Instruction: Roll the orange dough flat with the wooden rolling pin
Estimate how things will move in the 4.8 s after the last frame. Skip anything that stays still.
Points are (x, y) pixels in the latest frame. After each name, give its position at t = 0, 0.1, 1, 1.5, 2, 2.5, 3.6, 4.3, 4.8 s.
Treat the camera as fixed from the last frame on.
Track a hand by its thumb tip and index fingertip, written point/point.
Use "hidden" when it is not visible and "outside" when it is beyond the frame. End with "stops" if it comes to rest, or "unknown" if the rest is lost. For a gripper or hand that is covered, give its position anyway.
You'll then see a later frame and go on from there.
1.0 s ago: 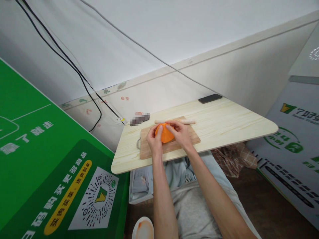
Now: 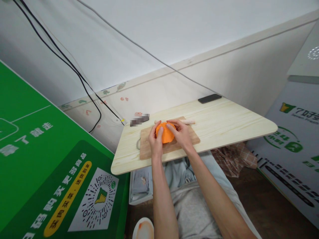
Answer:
left hand: (162, 126)/(160, 122) (164, 127)/(161, 121) (165, 126)/(163, 122) (163, 126)/(165, 122) (164, 126)/(168, 122) (164, 126)/(166, 120) (153, 126)/(167, 120) (155, 126)/(167, 120) (156, 126)/(168, 121)

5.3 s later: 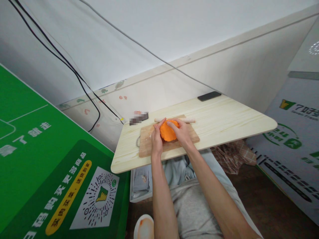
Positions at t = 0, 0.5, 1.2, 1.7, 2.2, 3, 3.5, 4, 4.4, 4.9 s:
left hand: (154, 124)/(166, 119) (157, 124)/(168, 121) (158, 124)/(164, 122) (164, 125)/(163, 125) (165, 125)/(162, 126) (162, 125)/(162, 126) (161, 125)/(161, 127) (159, 124)/(160, 124) (152, 124)/(164, 119) (154, 124)/(166, 119)

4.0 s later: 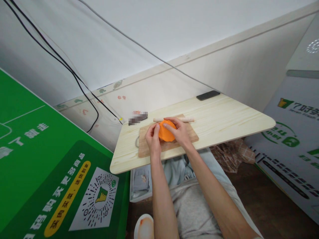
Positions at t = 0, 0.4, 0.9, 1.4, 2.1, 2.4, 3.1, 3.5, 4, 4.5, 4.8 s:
left hand: (158, 124)/(160, 124) (151, 124)/(163, 118) (153, 124)/(165, 119) (156, 124)/(167, 117) (156, 123)/(162, 118) (163, 124)/(162, 122) (153, 123)/(157, 118) (149, 124)/(159, 117) (157, 122)/(161, 120) (157, 123)/(162, 125) (154, 123)/(157, 123)

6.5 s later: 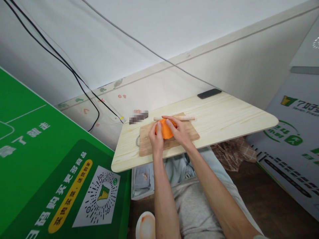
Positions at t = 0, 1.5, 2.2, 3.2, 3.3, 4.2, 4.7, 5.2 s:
left hand: (160, 122)/(164, 125) (165, 123)/(166, 118) (160, 122)/(161, 117) (158, 122)/(162, 119) (158, 122)/(163, 120) (161, 123)/(160, 118) stops
right hand: (166, 120)/(160, 118) (167, 119)/(165, 118) (166, 120)/(165, 116) (166, 120)/(161, 116) (165, 120)/(161, 116) (166, 120)/(161, 113) (164, 120)/(164, 110) (164, 121)/(161, 113)

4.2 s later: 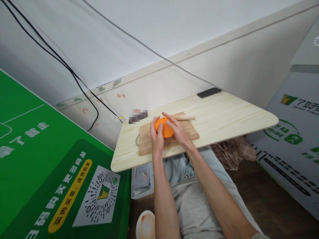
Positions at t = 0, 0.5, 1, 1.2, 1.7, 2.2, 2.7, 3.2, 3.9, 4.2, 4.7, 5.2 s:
left hand: (160, 123)/(160, 118) (162, 122)/(158, 117) (159, 122)/(159, 118) (157, 122)/(159, 119) (157, 122)/(161, 120) (155, 122)/(157, 120) (155, 123)/(156, 120) (155, 122)/(160, 124) (152, 122)/(156, 121) (156, 121)/(161, 127) (153, 122)/(159, 127) (160, 125)/(156, 124)
right hand: (166, 120)/(161, 113) (164, 120)/(163, 110) (164, 120)/(161, 112) (165, 119)/(160, 114) (166, 119)/(160, 115) (164, 120)/(160, 113) (164, 120)/(161, 115) (166, 120)/(161, 116) (168, 118)/(165, 114) (169, 116)/(166, 116) (167, 118)/(165, 121) (169, 121)/(169, 123)

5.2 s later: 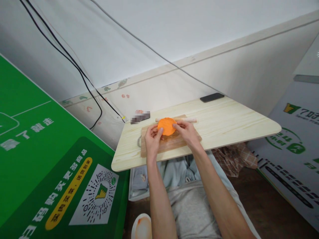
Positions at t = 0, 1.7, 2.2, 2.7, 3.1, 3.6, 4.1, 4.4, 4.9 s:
wooden rolling pin: (176, 120) (166, 127) (167, 128) (168, 133) (168, 134) (167, 128) (169, 130) (169, 133) (170, 137)
left hand: (162, 127)/(158, 126) (155, 123)/(156, 120) (155, 125)/(153, 120) (155, 131)/(154, 126) (155, 134)/(154, 128) (155, 123)/(154, 120) unknown
right hand: (171, 123)/(171, 125) (172, 119)/(171, 119) (176, 121)/(177, 116) (178, 127)/(178, 124) (179, 130)/(179, 122) (176, 120)/(177, 121) (178, 123)/(177, 122) (179, 127)/(178, 123) (181, 133)/(179, 125)

